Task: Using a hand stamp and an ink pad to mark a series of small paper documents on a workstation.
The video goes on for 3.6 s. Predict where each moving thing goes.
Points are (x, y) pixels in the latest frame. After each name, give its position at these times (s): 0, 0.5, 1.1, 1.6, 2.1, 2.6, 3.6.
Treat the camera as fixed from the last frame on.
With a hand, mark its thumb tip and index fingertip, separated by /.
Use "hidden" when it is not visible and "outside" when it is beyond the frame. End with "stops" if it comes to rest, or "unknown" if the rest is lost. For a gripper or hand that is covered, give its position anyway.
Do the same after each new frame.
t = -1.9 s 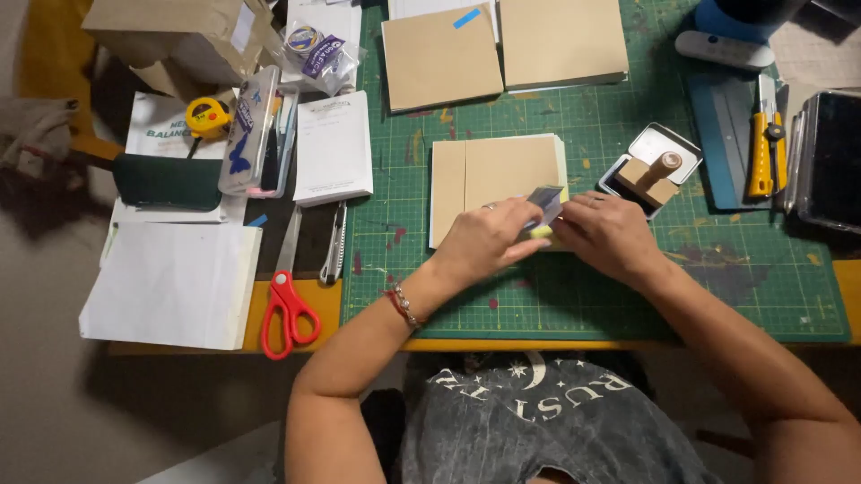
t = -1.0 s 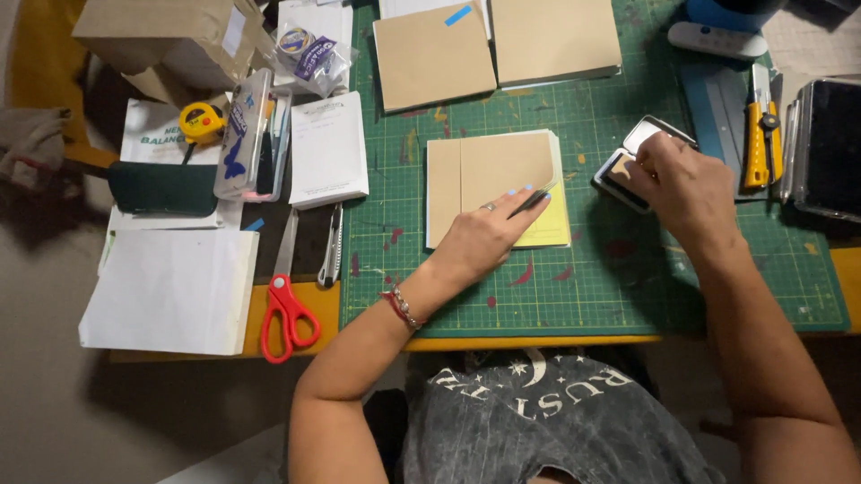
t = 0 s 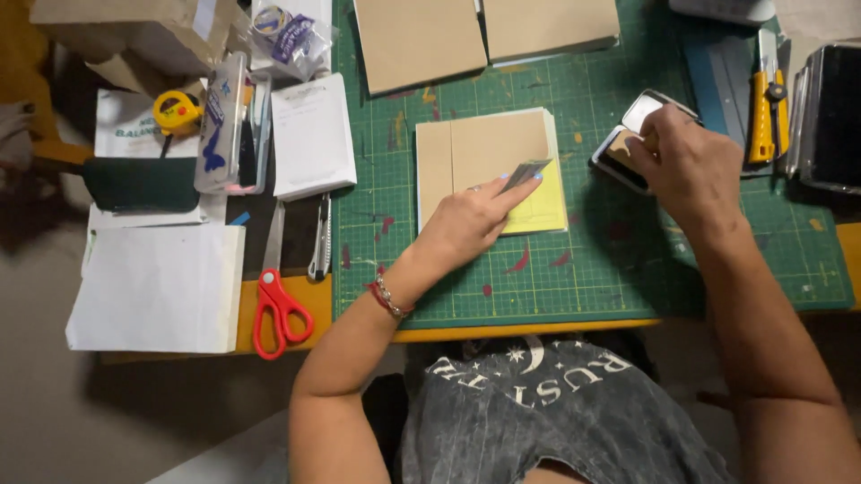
wooden hand stamp: (630, 149) (629, 152) (626, 156) (624, 154) (642, 137) (623, 146) (519, 204)
left hand: (503, 214)/(536, 180) (503, 215)/(539, 182) (503, 215)/(538, 182) (503, 214)/(538, 179) (501, 220)/(533, 182) (493, 213)/(522, 173) (498, 198)/(524, 163)
right hand: (631, 137)/(652, 132) (625, 141)/(647, 132) (624, 146)/(644, 139) (625, 151)/(646, 141) (648, 132)/(678, 127) (626, 134)/(651, 137) (526, 204)/(542, 191)

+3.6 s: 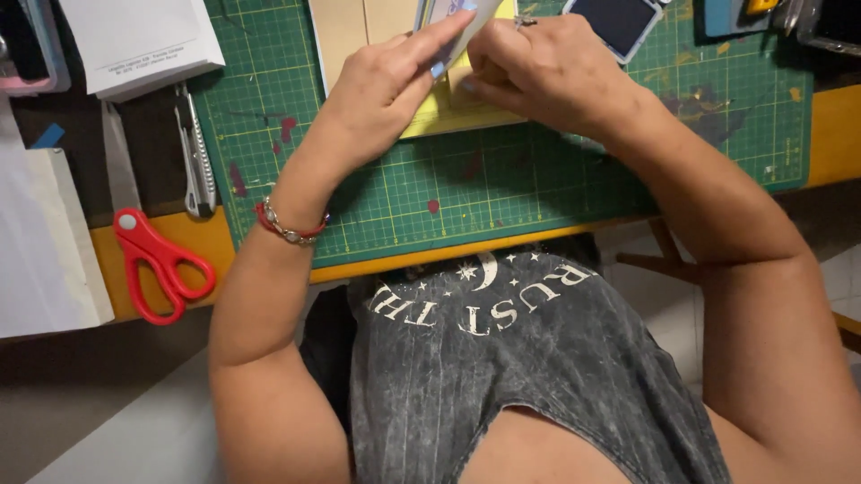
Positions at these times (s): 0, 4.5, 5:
wooden hand stamp: (461, 78) (584, 6) (466, 79)
tan-covered booklet with coloured pages: (410, 56) (418, 39) (415, 48)
left hand: (434, 70)/(468, 12) (427, 94)/(487, 45) (427, 75)/(463, 10)
right hand: (470, 77)/(491, 57) outside/(643, 28) (473, 73)/(496, 54)

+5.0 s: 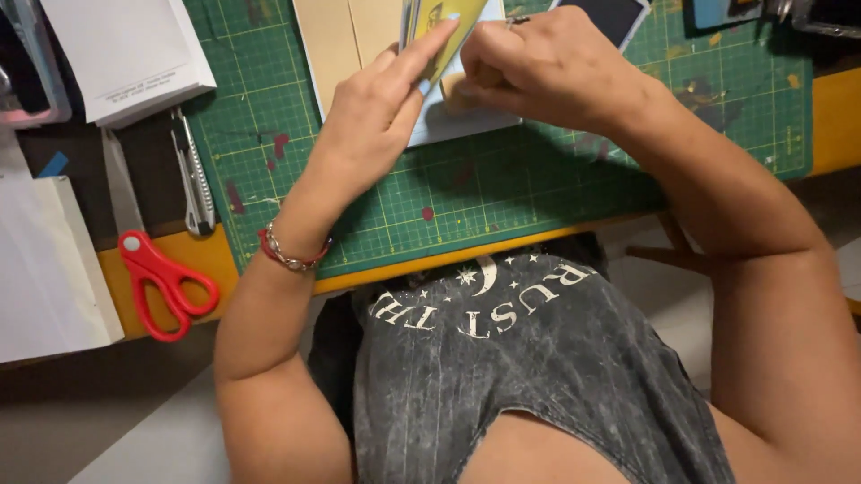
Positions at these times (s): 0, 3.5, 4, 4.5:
wooden hand stamp: (457, 87) outside stops
left hand: (418, 85)/(449, 19) (464, 125)/(444, 134) (461, 127)/(460, 113) (461, 128)/(452, 122)

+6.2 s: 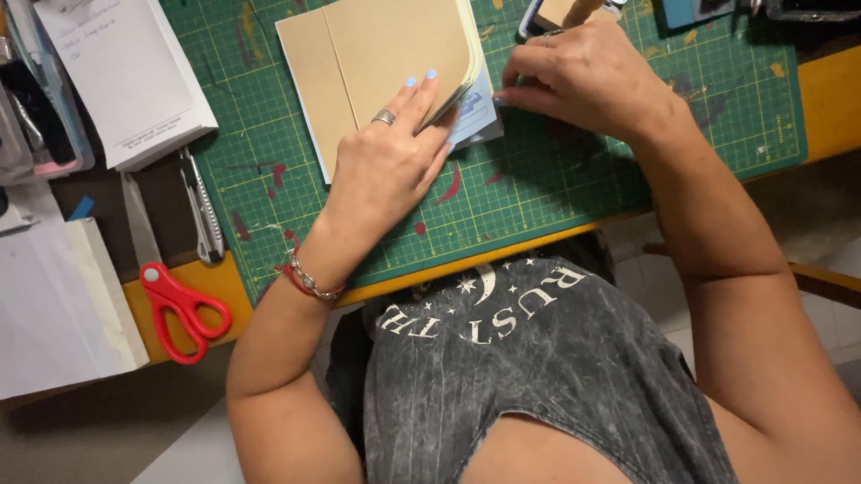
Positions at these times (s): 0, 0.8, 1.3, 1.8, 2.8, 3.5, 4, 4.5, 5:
wooden hand stamp: (572, 13) (572, 13) (572, 13) (572, 13) (572, 13) (560, 13) (554, 13) (424, 113) (424, 114)
left hand: (450, 143)/(442, 137) (451, 134)/(453, 120) (452, 136)/(456, 121) (455, 135)/(456, 121) (463, 150)/(450, 111) (410, 119)/(445, 71) (415, 125)/(435, 67) (405, 111)/(426, 52) (408, 112)/(428, 51)
right hand: (498, 95)/(517, 81) (499, 109)/(487, 97) (489, 112)/(484, 105) (492, 107)/(476, 100) (486, 125)/(471, 116) unknown

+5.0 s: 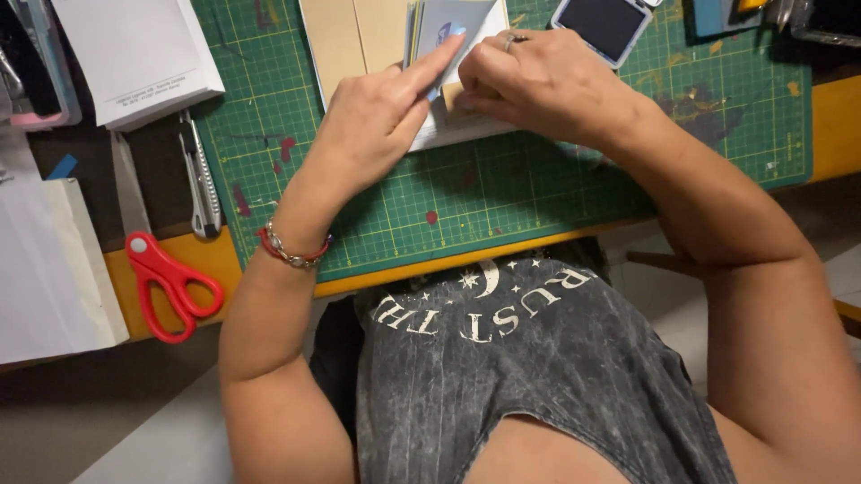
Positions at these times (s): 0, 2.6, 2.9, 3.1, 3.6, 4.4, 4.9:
wooden hand stamp: (457, 97) hidden outside stops
left hand: (428, 95)/(458, 33) (465, 137)/(432, 145) (464, 138)/(435, 143) (465, 138)/(442, 135) stops

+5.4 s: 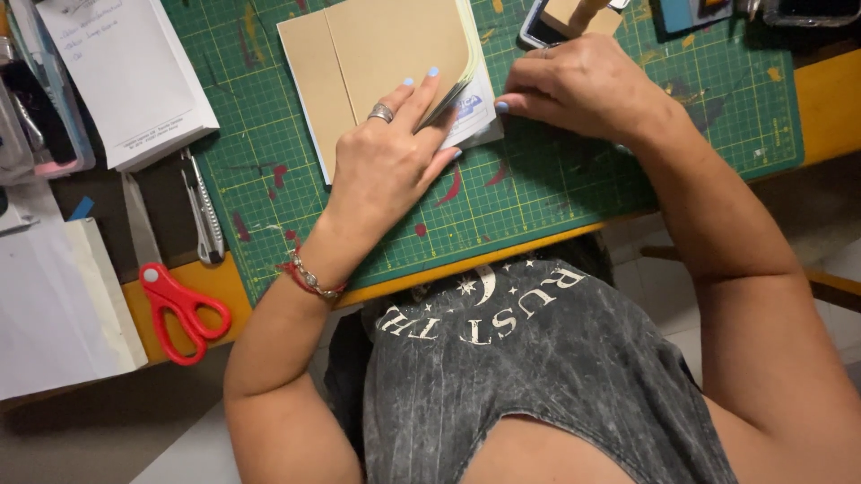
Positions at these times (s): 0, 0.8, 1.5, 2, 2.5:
wooden hand stamp: (581, 16) (581, 16) (581, 16) (562, 20) (562, 12)
left hand: (454, 150)/(445, 127) (451, 125)/(446, 122) (404, 119)/(473, 87) (400, 115)/(447, 66) (410, 121)/(432, 57)

